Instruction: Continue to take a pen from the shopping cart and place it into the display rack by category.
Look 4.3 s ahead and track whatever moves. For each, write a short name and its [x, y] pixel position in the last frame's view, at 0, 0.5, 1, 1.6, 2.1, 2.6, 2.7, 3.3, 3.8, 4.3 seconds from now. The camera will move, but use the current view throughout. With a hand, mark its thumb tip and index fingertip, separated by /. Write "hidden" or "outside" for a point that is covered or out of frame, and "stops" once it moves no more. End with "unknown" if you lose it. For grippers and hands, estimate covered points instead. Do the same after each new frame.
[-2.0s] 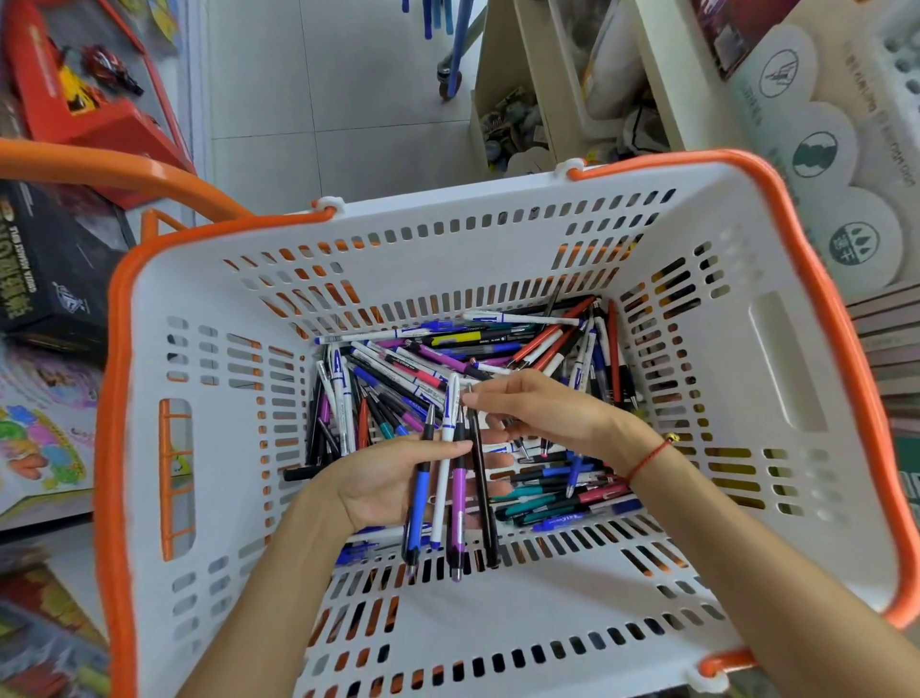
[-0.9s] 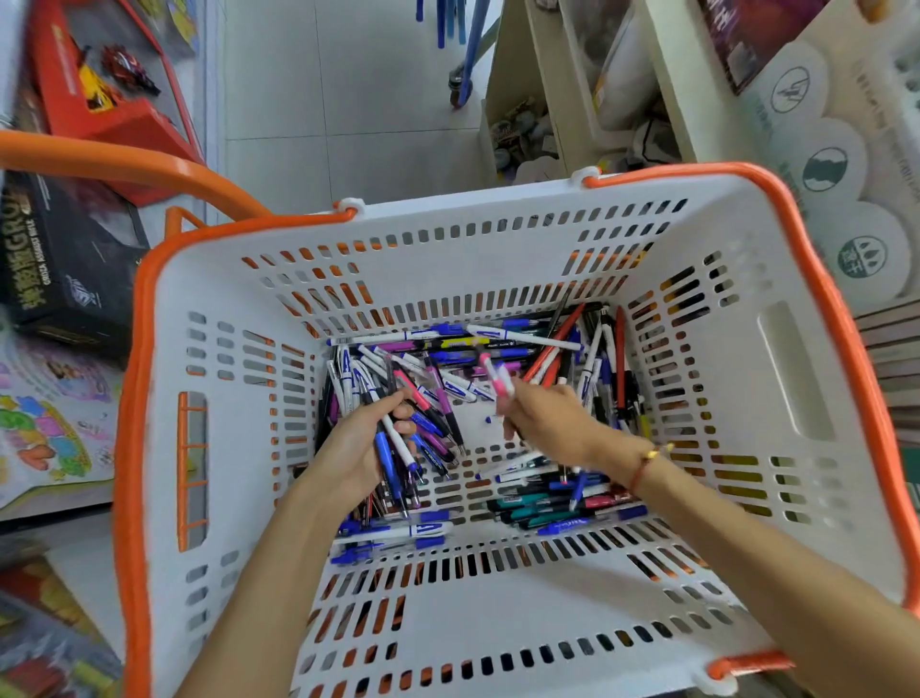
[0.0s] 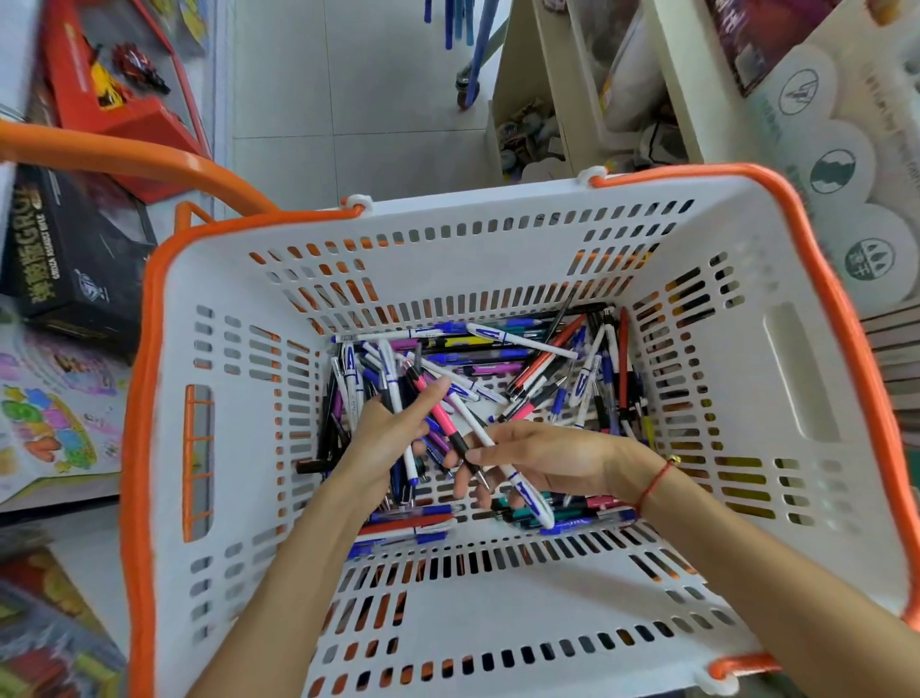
blue pen with black grip: hidden hidden [402, 483] [410, 455] [546, 380] outside outside outside outside outside
white gel pen with blue markings: [398, 407] [398, 423] [422, 433] [409, 410] [570, 326] outside outside hidden hidden hidden
slim black pen: hidden hidden [435, 468] [432, 444] hidden hidden hidden hidden hidden hidden
pink pen with black grip: [447, 425] [463, 491] [446, 437] [439, 417] [605, 330] outside outside hidden hidden outside
white gel pen with blue markings: [500, 461] [534, 415] [512, 415] [474, 396] [677, 275] hidden hidden hidden hidden hidden
left hand: [452, 372]/[433, 398] [417, 374]/[423, 414] [459, 395]/[456, 425] [445, 368]/[452, 364] [626, 280]/[651, 292] outside outside unknown
right hand: [464, 453]/[444, 468] [500, 440]/[491, 453] [496, 416]/[482, 365] [467, 397]/[451, 427] [636, 280]/[663, 367] outside outside unknown

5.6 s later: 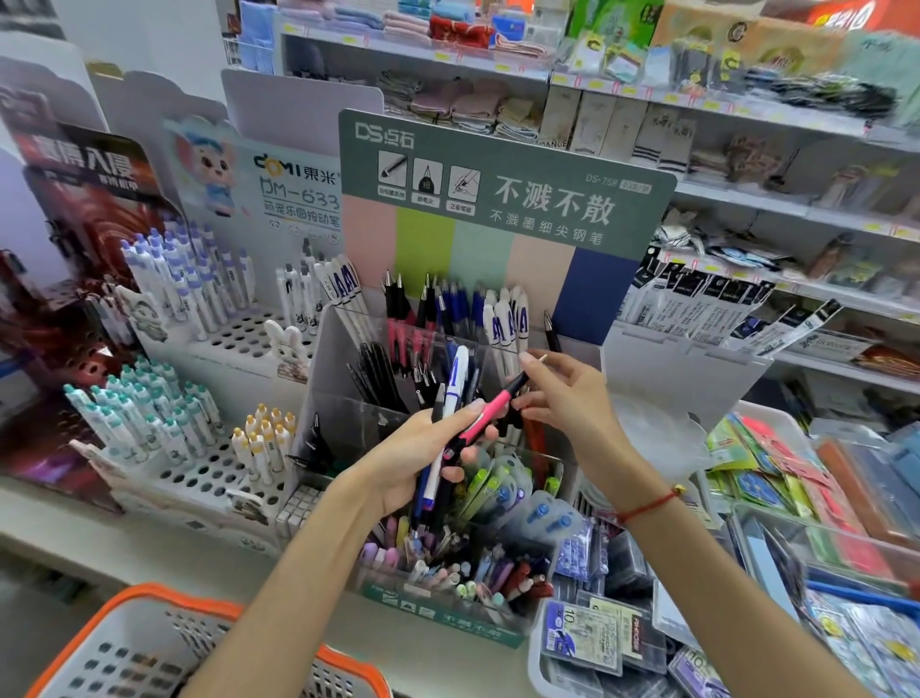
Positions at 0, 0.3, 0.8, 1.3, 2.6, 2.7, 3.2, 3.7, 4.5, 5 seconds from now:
blue pen with black grip: [424, 482] [376, 451] [320, 451] [336, 450] [329, 432] [331, 432] [318, 434] [306, 429] [311, 470] [340, 447]
white gel pen with blue markings: [446, 425] [384, 393] [322, 401] [341, 398] [349, 401] [350, 401] [325, 400] [311, 385] [314, 411] [351, 397]
purple pen with black grip: hidden hidden hidden [356, 454] [349, 434] [351, 434] [337, 418] [322, 409] [322, 432] [450, 377]
slim black pen: hidden hidden hidden hidden [365, 424] [369, 418] [441, 304] [447, 322] [380, 378] [378, 372]
pink pen with black grip: [489, 412] [469, 343] [414, 277] [421, 288] hidden hidden [410, 329] stops
left hand: [486, 401]/[504, 413] [414, 368]/[436, 370] [350, 367]/[370, 366] [370, 367]/[388, 366] [378, 374]/[393, 377] [378, 374]/[396, 380] [346, 363]/[370, 368] [331, 350]/[356, 350] [326, 381]/[363, 386] [363, 378]/[388, 374]
right hand: [520, 355]/[517, 357] [486, 319]/[474, 313] [416, 252]/[425, 224] [421, 262]/[421, 258] [372, 353]/[369, 368] [382, 347]/[373, 358] [492, 280]/[472, 274] [488, 280]/[477, 272] [365, 342]/[375, 345] [502, 335]/[498, 333]

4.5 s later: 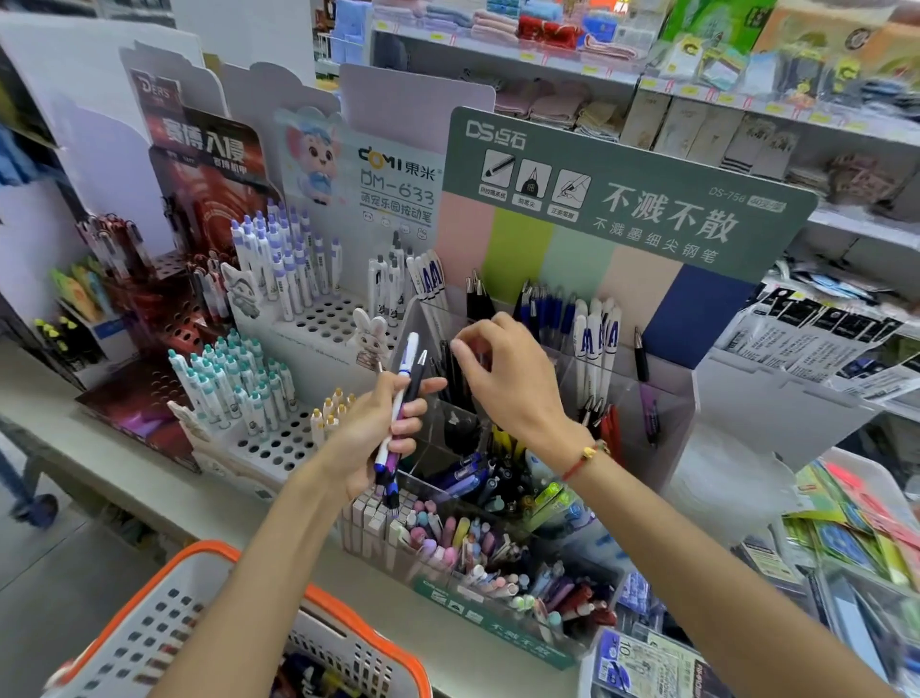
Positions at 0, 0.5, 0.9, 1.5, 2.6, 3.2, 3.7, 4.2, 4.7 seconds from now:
blue pen with black grip: [390, 461] [418, 442] [404, 475] [513, 462] [500, 440] [445, 395] [485, 331] [426, 320] [411, 364]
white gel pen with blue markings: [397, 403] [433, 394] [421, 405] [532, 409] [618, 358] stops
purple pen with black grip: [402, 425] [536, 386] [713, 383] [647, 387] hidden [656, 385] stops
left hand: [411, 375]/[446, 385] [447, 376]/[471, 375] [439, 396]/[461, 396] [536, 412]/[544, 413] [494, 369]/[515, 382] [421, 346]/[443, 335] [367, 355]/[373, 336] [383, 376]/[388, 371] [378, 375]/[382, 368]
right hand: [453, 341]/[460, 344] [597, 349]/[593, 346] [797, 374]/[803, 372] [639, 336]/[644, 332] [621, 318]/[629, 334] [448, 376]/[449, 369] [478, 328]/[495, 320] [423, 302]/[428, 308] [414, 334]/[415, 334]

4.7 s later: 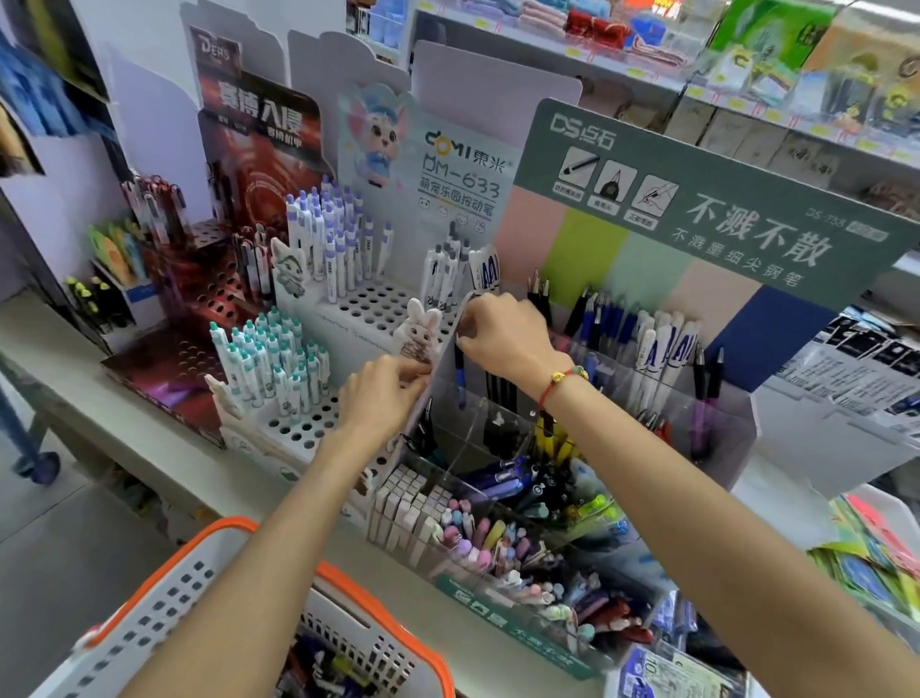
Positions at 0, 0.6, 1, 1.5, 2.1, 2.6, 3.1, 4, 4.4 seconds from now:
blue pen with black grip: [460, 360] [457, 387] hidden hidden hidden hidden hidden hidden hidden
left hand: [425, 368]/[428, 361] [388, 434]/[395, 424] outside/[175, 686] outside outside outside outside outside outside
right hand: [467, 330]/[468, 330] [440, 438]/[431, 434] [292, 669]/[294, 667] outside outside outside outside outside outside

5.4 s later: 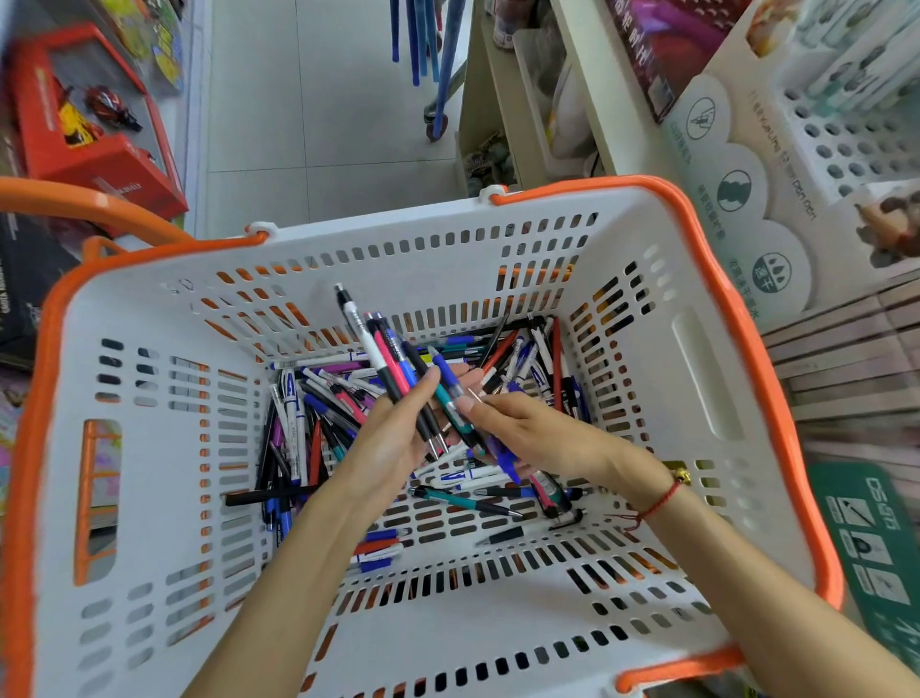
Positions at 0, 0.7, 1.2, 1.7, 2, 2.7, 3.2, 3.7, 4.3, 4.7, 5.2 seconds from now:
pink pen with black grip: [394, 371] [416, 390] [434, 409] [468, 461] [468, 474] [483, 413] [514, 340] [436, 383] [423, 372] [421, 382] [589, 407]
blue pen with black grip: [407, 374] [427, 394] [447, 413] [484, 469] [483, 487] [490, 430] [471, 367] [445, 368] [417, 369] [399, 370] [591, 385]
bunch of teal, white and blue pens: [434, 406] [447, 419] [467, 449] [466, 521] [460, 537] [414, 533] [437, 440] [421, 432] [415, 430] [406, 421] [580, 412]
left hand: [441, 371]/[468, 369] [462, 397]/[480, 400] [481, 422]/[507, 431] [511, 505]/[524, 535] [510, 526]/[519, 555] [471, 511]/[488, 531] [416, 349]/[459, 378] [418, 346]/[464, 382] [413, 356]/[450, 375] [426, 357]/[443, 388] [645, 358]/[647, 388]
right hand: [459, 399]/[465, 438] [521, 320]/[489, 371] [467, 372]/[453, 413] [480, 394]/[447, 382] [460, 431]/[440, 430] [497, 369]/[497, 391] [502, 337]/[509, 323] [422, 422]/[420, 362] [411, 452]/[406, 401] [452, 369]/[454, 382] [631, 276]/[571, 324]

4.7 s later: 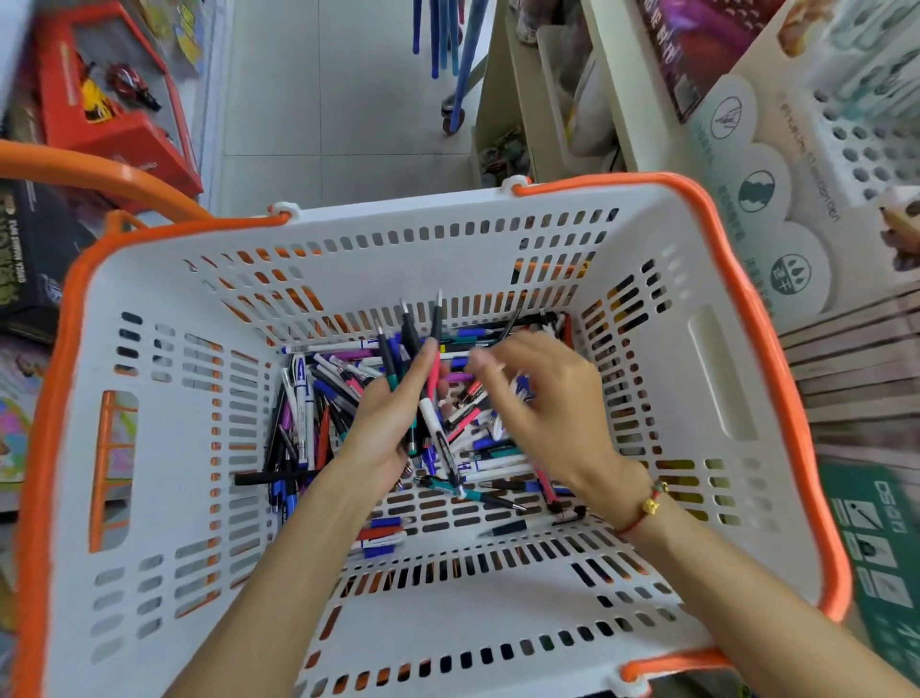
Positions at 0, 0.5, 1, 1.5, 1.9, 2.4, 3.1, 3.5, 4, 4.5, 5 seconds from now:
pink pen with black grip: [434, 367] [622, 396] outside outside outside hidden hidden hidden hidden hidden hidden
blue pen with black grip: [414, 353] [597, 370] outside outside outside outside outside hidden hidden outside outside
bunch of teal, white and blue pens: [420, 403] [587, 393] outside outside outside outside outside outside outside outside outside
left hand: [441, 341]/[456, 373] [665, 347]/[665, 376] outside outside outside outside outside unknown
right hand: [470, 353]/[469, 366] [655, 266]/[591, 312] outside outside outside unknown

